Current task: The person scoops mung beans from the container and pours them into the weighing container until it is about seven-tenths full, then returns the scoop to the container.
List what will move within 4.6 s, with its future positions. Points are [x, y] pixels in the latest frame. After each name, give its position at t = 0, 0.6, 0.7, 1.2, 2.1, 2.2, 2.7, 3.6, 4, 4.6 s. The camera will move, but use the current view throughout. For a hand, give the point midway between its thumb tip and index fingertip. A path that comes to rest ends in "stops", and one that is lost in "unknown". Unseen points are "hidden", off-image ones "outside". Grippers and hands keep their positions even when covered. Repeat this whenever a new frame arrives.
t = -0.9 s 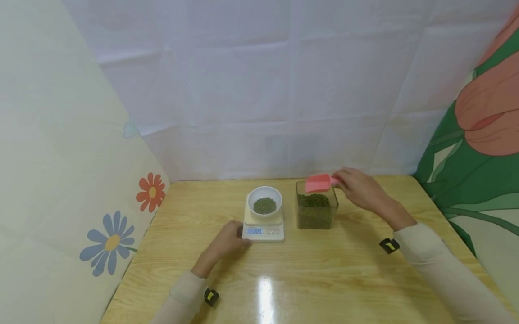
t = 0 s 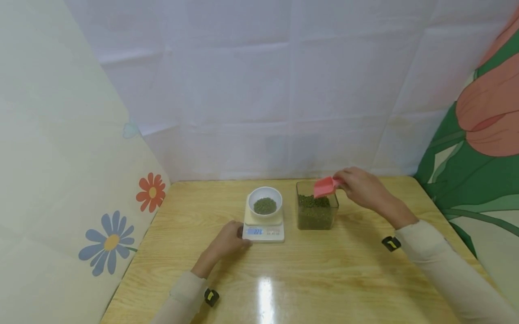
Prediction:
pink plastic scoop: [326, 186] [324, 191] [324, 191] [322, 194] [319, 195] [319, 195] [316, 196] stops
right hand: [338, 184] [334, 189] [333, 190] [331, 193] [328, 196] [328, 196] [325, 196] stops

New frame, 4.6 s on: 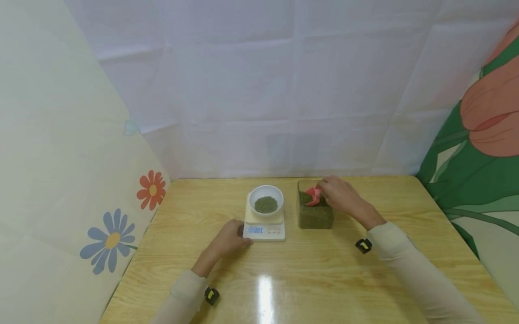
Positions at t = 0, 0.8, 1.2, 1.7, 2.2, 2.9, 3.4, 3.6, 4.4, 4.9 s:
right hand: [325, 194] [321, 193] [322, 192] [324, 192] [328, 191] [330, 192] [331, 190] [333, 189] [335, 187] [336, 186]

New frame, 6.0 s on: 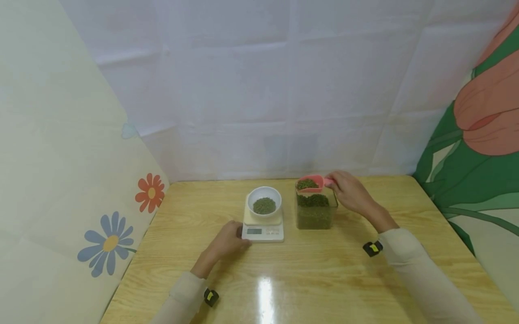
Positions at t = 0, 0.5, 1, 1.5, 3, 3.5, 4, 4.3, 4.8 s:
pink plastic scoop: [312, 184] [307, 182] [301, 182] [296, 182] [284, 186] stops
right hand: [329, 183] [324, 182] [318, 181] [312, 180] [299, 183] [298, 184] [298, 187] stops

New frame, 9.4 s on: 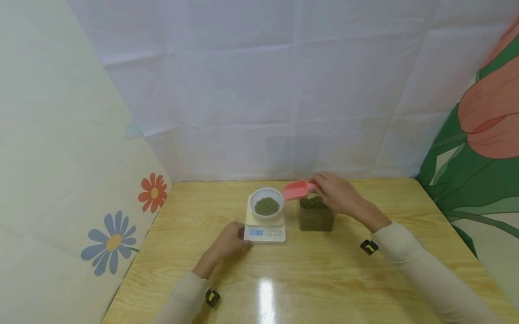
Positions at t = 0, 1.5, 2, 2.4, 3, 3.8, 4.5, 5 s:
pink plastic scoop: [298, 189] [319, 186] [323, 187] [326, 190] [326, 195] [323, 198] [320, 200] [318, 200]
right hand: [313, 188] [335, 185] [338, 185] [339, 189] [339, 192] [334, 199] [331, 199] [328, 199]

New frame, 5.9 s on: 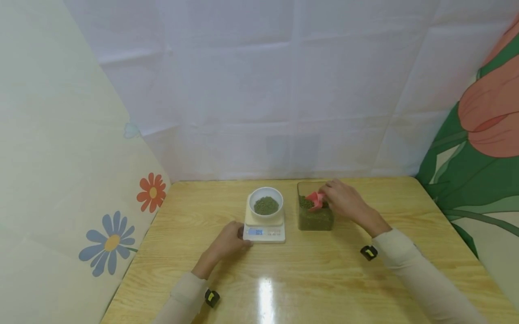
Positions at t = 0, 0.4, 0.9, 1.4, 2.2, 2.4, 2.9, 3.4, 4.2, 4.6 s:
right hand: [324, 198] [324, 198] [322, 197] [321, 196] [325, 194] [326, 194] [328, 193] [331, 192] [334, 190] [334, 189]

